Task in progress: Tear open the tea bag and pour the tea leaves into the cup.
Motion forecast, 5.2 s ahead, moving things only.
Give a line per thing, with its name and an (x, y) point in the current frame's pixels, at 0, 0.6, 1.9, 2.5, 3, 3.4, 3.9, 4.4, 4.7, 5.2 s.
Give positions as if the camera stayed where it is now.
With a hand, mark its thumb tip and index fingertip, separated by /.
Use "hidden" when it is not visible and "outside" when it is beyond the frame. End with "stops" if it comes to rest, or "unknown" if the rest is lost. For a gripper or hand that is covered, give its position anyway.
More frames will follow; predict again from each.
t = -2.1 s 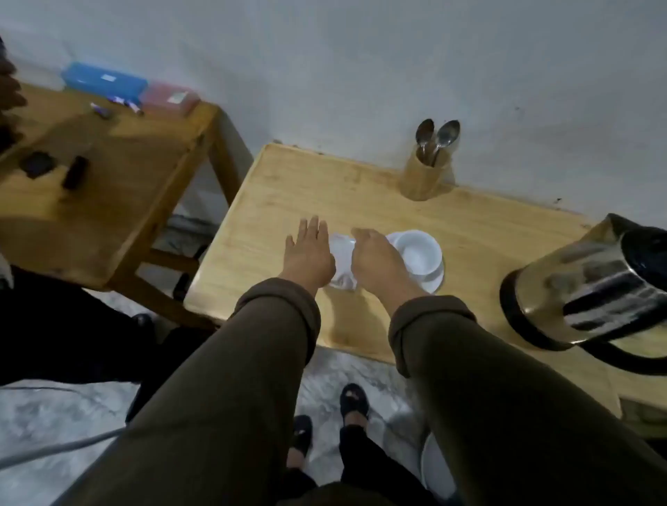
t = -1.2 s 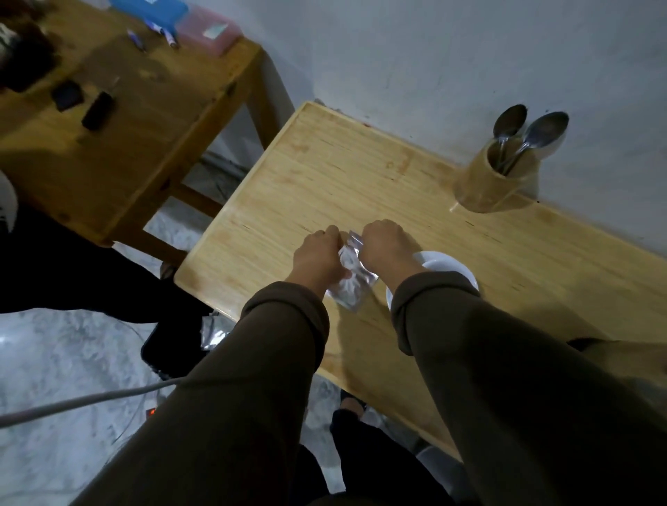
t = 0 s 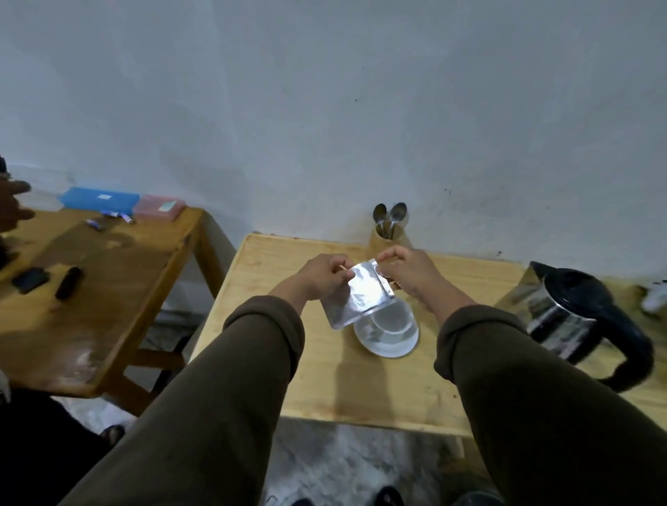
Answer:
silver foil tea sachet: (357, 294) (389, 290) (392, 318) (396, 318) (400, 317) (400, 315) (391, 316) (388, 306) (385, 303) (390, 300)
left hand: (354, 272)/(355, 276) (393, 258)/(393, 265) (387, 299)/(389, 306) (387, 297)/(380, 302) (388, 300)/(381, 305) (386, 302)/(377, 306) (376, 295)/(374, 304) (378, 293)/(377, 303) (351, 290)/(363, 300) (357, 298)/(376, 291)
right hand: (378, 269)/(375, 260) (401, 264)/(399, 258) (408, 307)/(402, 311) (415, 309)/(408, 315) (418, 309)/(412, 315) (420, 305)/(420, 309) (416, 318)/(408, 318) (414, 300)/(400, 300) (408, 302)/(402, 304) (410, 300)/(406, 306)

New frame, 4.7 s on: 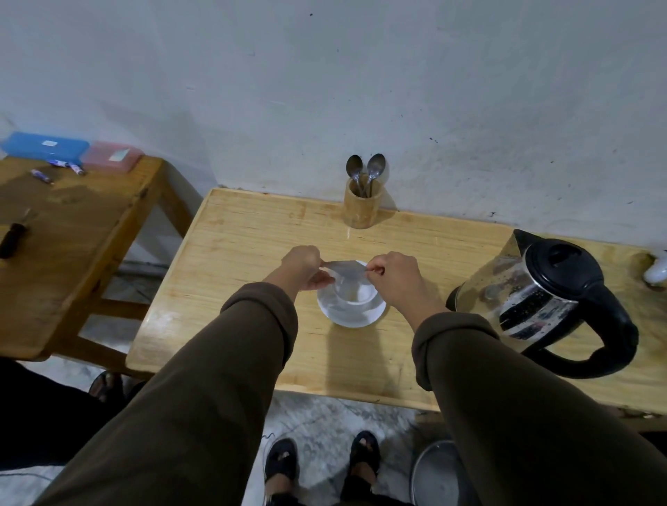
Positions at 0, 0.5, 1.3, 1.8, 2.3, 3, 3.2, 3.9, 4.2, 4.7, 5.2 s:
silver foil tea sachet: (346, 272) (352, 269) (348, 262) (355, 262) (357, 262) (362, 261) (360, 256) (357, 260) (359, 265) (340, 262) (284, 288)
left hand: (310, 257)/(324, 268) (318, 266)/(338, 258) (336, 258)/(344, 251) (338, 252)/(346, 249) (342, 245)/(354, 248) (356, 258)/(359, 249) (352, 255)/(346, 248) (345, 259)/(345, 256) (342, 267)/(343, 264) (320, 282)/(321, 270) (276, 319)/(269, 297)
right hand: (371, 272)/(366, 273) (374, 270)/(370, 275) (361, 267)/(369, 273) (368, 268)/(372, 270) (359, 273)/(368, 279) (362, 270)/(367, 272) (367, 266)/(372, 267) (370, 272)/(369, 274) (376, 275)/(373, 246) (347, 282)/(356, 277) (284, 305)/(286, 305)

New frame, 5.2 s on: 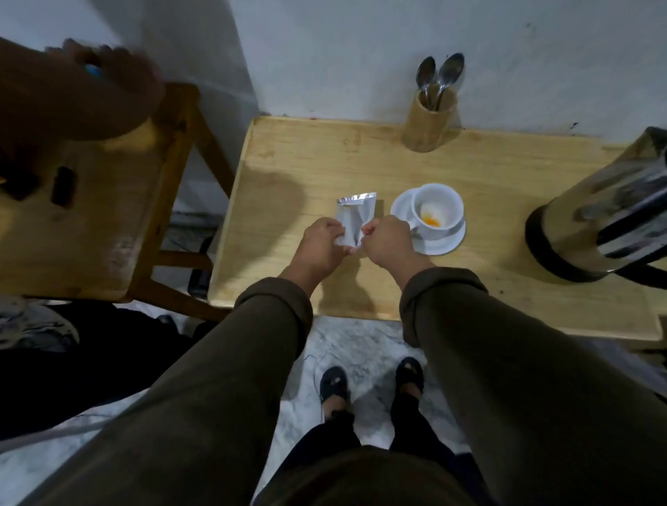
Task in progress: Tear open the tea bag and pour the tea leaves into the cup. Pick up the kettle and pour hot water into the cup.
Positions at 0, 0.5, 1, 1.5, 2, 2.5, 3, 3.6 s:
steel electric kettle with black handle: (610, 217) (610, 217) (610, 217) (610, 217) (618, 208) (623, 205) (571, 197) (547, 217)
left hand: (354, 250)/(340, 229) (357, 247)/(347, 235) (393, 275)/(370, 258) (467, 300)/(439, 284) (464, 302)/(432, 278) (450, 283)/(405, 253) (425, 231)/(400, 221) (402, 226)/(398, 222)
right hand: (366, 233)/(364, 234) (377, 231)/(371, 236) (485, 204)/(477, 178) outside outside outside outside (645, 189)/(638, 177)

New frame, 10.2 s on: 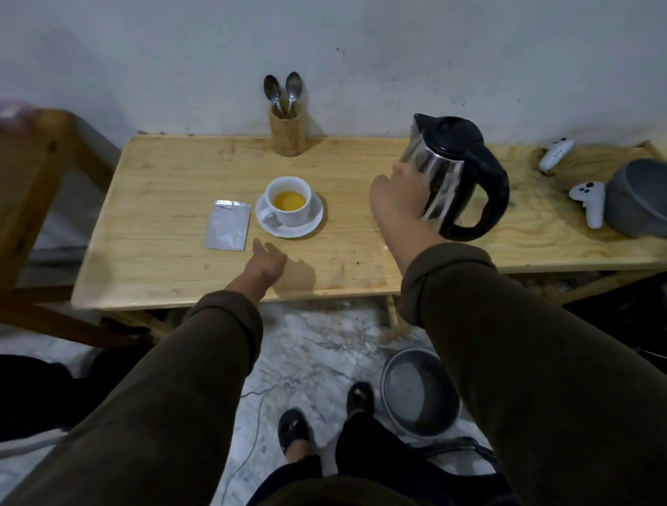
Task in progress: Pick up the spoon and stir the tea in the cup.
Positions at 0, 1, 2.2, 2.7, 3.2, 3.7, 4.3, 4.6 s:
metal spoon: (276, 98) (276, 98) (264, 64) (287, 120) (295, 164) (301, 174) (291, 186) (297, 179)
left hand: (286, 254)/(252, 240) (253, 236)/(242, 210) (249, 213)/(243, 209) (271, 205)/(267, 215) stops
right hand: (385, 178)/(395, 161) (279, 105)/(284, 112) (273, 66)/(271, 67) (300, 126)/(297, 127) (297, 168)/(288, 165) (300, 158)/(302, 171) (291, 174)/(291, 185) (298, 168)/(296, 177)

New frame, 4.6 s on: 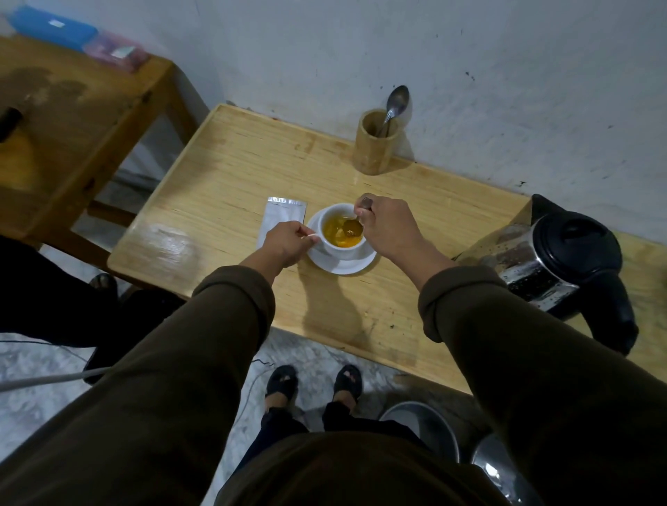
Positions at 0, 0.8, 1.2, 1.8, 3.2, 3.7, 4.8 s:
right hand: (363, 206)/(358, 212) (353, 209)/(351, 221) (358, 204)/(351, 213) (356, 207)/(354, 220) (355, 203)/(349, 208) stops

